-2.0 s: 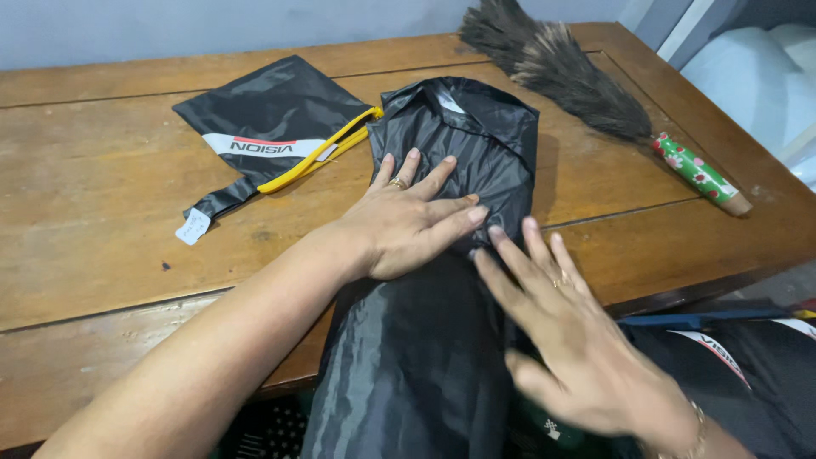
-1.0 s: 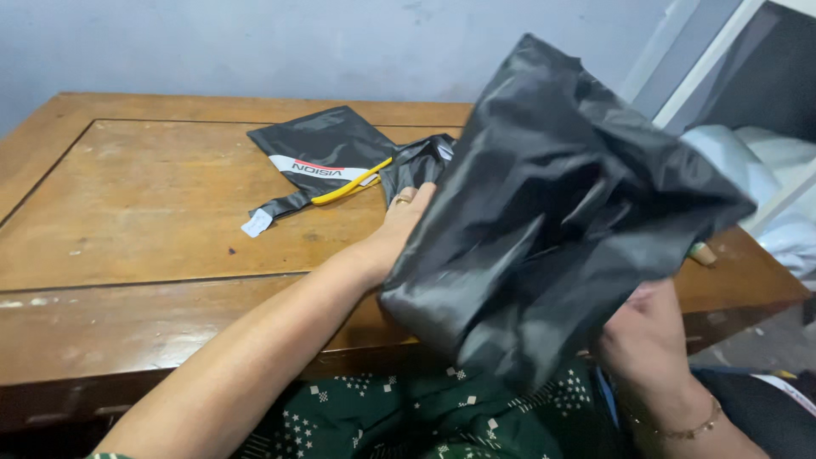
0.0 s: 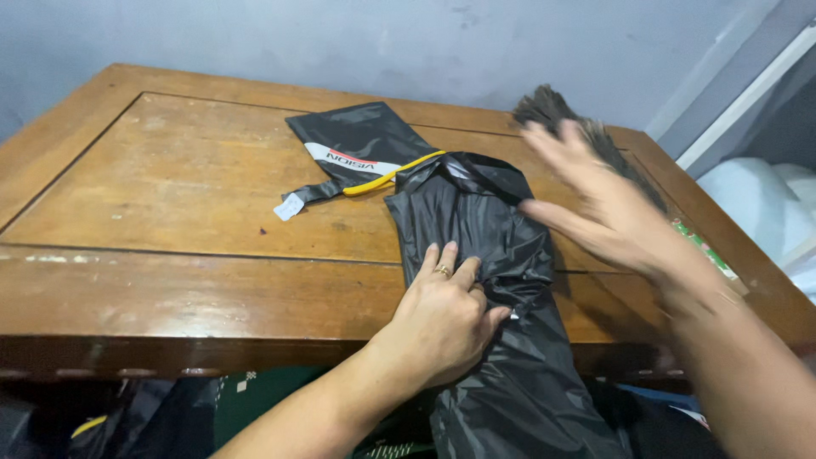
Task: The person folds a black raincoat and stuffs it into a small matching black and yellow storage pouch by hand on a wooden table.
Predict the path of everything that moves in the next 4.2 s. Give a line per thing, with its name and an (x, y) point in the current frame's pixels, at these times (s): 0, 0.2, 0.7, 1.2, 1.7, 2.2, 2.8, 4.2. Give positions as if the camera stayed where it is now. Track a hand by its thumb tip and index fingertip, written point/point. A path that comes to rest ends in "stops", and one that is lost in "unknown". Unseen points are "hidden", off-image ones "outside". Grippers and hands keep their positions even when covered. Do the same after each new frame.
black raincoat: (504, 306) (501, 302) (497, 306) (504, 305) (556, 309) (498, 229) (486, 232) (490, 231)
left hand: (509, 321)/(479, 301) (499, 311)/(476, 309) (512, 255)/(492, 204) (516, 318)/(508, 230) (486, 308)/(505, 235) (469, 283)/(487, 242) (459, 174)/(414, 180) (481, 168)/(459, 158)
right hand: (535, 218)/(527, 143) (451, 217)/(437, 167) (460, 264)/(456, 242) outside/(589, 421) (619, 305)/(588, 303) (539, 214)/(553, 218) (540, 192)/(548, 205) (507, 177)/(505, 166)

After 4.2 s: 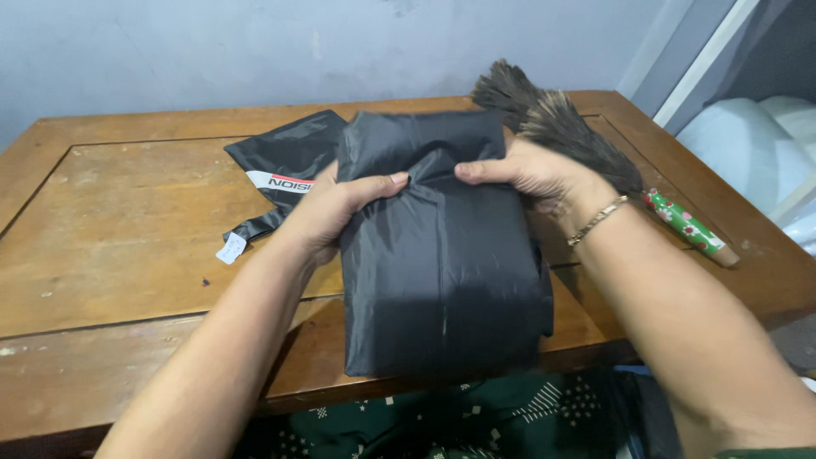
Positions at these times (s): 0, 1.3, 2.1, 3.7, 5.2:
black raincoat: (442, 245) (491, 308) (472, 297) (517, 291) (485, 262)
left hand: (414, 183)/(397, 169) (448, 369)/(460, 367) (508, 382)/(451, 267) (431, 257)/(432, 193) (515, 341)/(497, 203)
right hand: (452, 182)/(452, 167) (581, 403)/(550, 375) (503, 287)/(567, 293) (555, 250)/(500, 174) (508, 261)/(493, 223)

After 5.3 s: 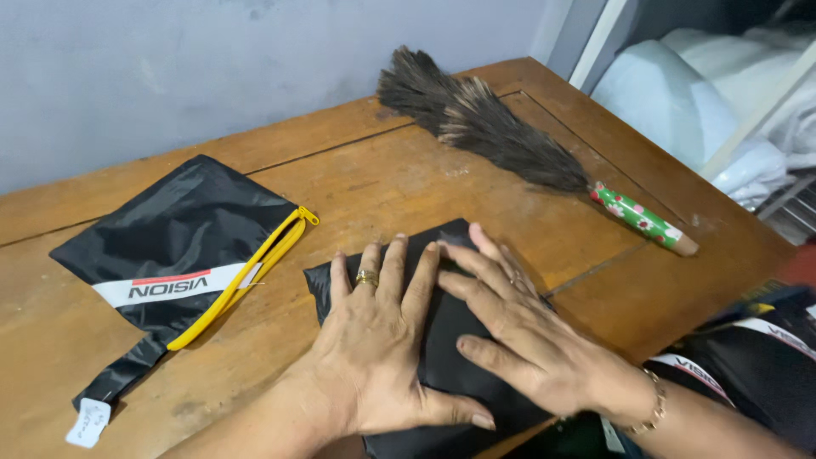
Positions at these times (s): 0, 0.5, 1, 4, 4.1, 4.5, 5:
black raincoat: (436, 344) (449, 342) (443, 342) (551, 366) (555, 372) (569, 359) (540, 308)
left hand: (491, 427)/(435, 253) (469, 384)/(390, 228) (457, 336)/(465, 288) (576, 307)/(530, 256) (588, 317)/(538, 259) (552, 236)/(478, 189) (590, 369)/(473, 269)
right hand: (462, 354)/(431, 283) (495, 358)/(510, 263) (505, 364)/(522, 284) (581, 374)/(587, 358) (561, 328)/(560, 307) (573, 287)/(553, 236) (590, 368)/(546, 263)

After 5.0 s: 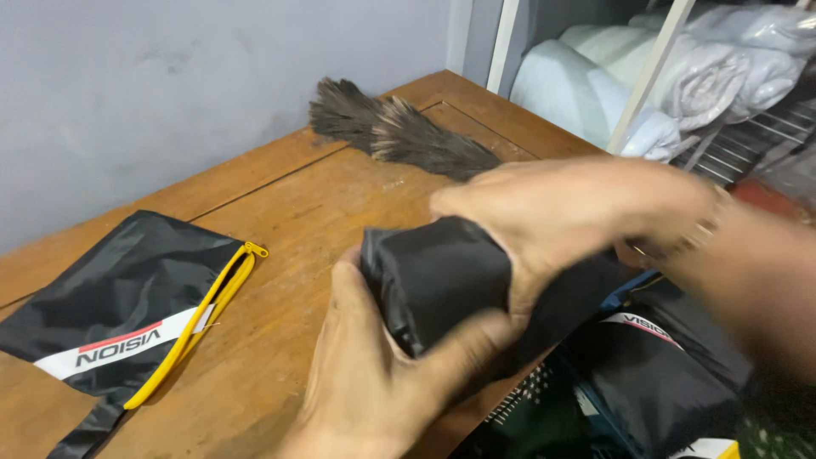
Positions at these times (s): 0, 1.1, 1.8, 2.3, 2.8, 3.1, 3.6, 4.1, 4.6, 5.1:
black raincoat: (465, 293) (429, 282) (418, 286) (420, 297) (405, 310) (409, 311) (432, 299) (430, 301) (413, 306) (393, 336)
black pouch with yellow zipper: (130, 306) (130, 306) (130, 306) (130, 306) (130, 306) (130, 306) (130, 306) (130, 306) (122, 282) (177, 301)
left hand: (502, 337)/(403, 271) (356, 254)/(337, 261) (372, 258)/(324, 263) (367, 252)/(322, 261) (365, 254)/(328, 270) (362, 254)/(335, 267) (378, 263)/(348, 250) (343, 241)/(337, 236) (203, 314)/(192, 323) (255, 300)/(251, 309)
right hand: (518, 338)/(469, 253) (483, 312)/(547, 230) (483, 292)/(498, 230) (443, 197)/(455, 227) (390, 290)/(371, 226) (397, 294)/(379, 234) (404, 263)/(334, 210) (369, 245)/(396, 256) (354, 261)/(382, 251) (321, 331)/(329, 269)

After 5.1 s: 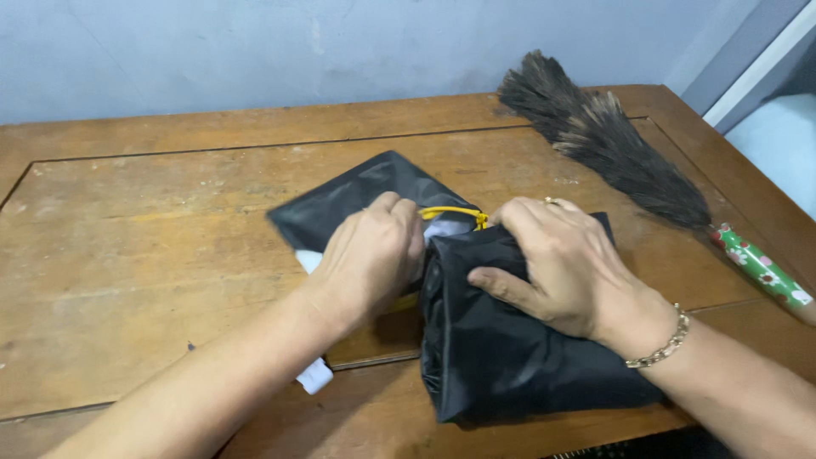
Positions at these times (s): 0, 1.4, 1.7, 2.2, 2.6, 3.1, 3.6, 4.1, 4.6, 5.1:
black raincoat: (535, 325) (516, 333) (520, 332) (522, 337) (524, 340) (526, 338) (524, 328) (518, 323) stops
black pouch with yellow zipper: (363, 204) (386, 222) (400, 208) (391, 234) (383, 238) (379, 243) (398, 217) (406, 204) (405, 203) (422, 200)
left hand: (416, 232)/(406, 238) (387, 360)/(377, 377) (394, 371)/(386, 368) (397, 363)/(386, 383) (433, 345)/(404, 373) (413, 372)/(417, 388) (405, 356)/(394, 357) (409, 333)/(399, 333) (409, 321)/(390, 320) (416, 318)/(413, 338)
right hand: (473, 287)/(494, 236) (491, 243)/(469, 219) (503, 238)/(483, 215) (496, 244)/(472, 217) (494, 247)/(469, 221) (497, 247)/(469, 227) (511, 231)/(492, 210) (518, 225)/(501, 202) (522, 223)/(501, 202) (534, 221)/(521, 193)

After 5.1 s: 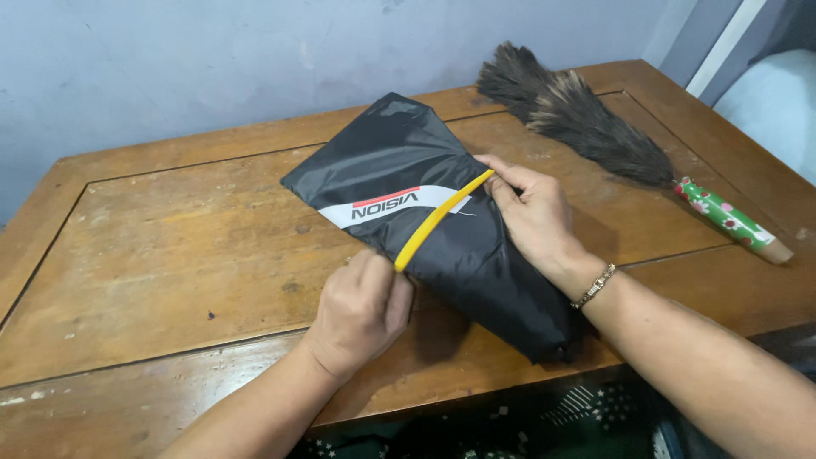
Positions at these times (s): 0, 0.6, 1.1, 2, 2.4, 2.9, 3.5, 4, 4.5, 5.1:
black raincoat: (485, 274) (461, 254) (453, 291) (443, 310) (446, 253) (432, 325) (436, 331) (453, 364) (422, 379) (461, 371)
black pouch with yellow zipper: (386, 176) (396, 82) (460, 101) (451, 189) (419, 128) (420, 218) (401, 228) (404, 256) (384, 264) (419, 256)
left hand: (392, 279)/(389, 295) (468, 221)/(411, 159) (452, 285)/(393, 162) (438, 308)/(387, 239) (421, 232)/(370, 210) (414, 327)/(364, 272) (410, 386)/(366, 299) (436, 427)/(384, 335) (393, 430)/(348, 357) (366, 362)/(370, 352)
right hand: (493, 188)/(480, 165) (524, 151)/(535, 129) (521, 248)/(511, 147) (480, 289)/(462, 238) (472, 188)/(475, 196) (465, 303)/(482, 222) (484, 361)/(484, 282) (504, 382)/(502, 309) (465, 432)/(450, 409) (519, 392)/(537, 337)

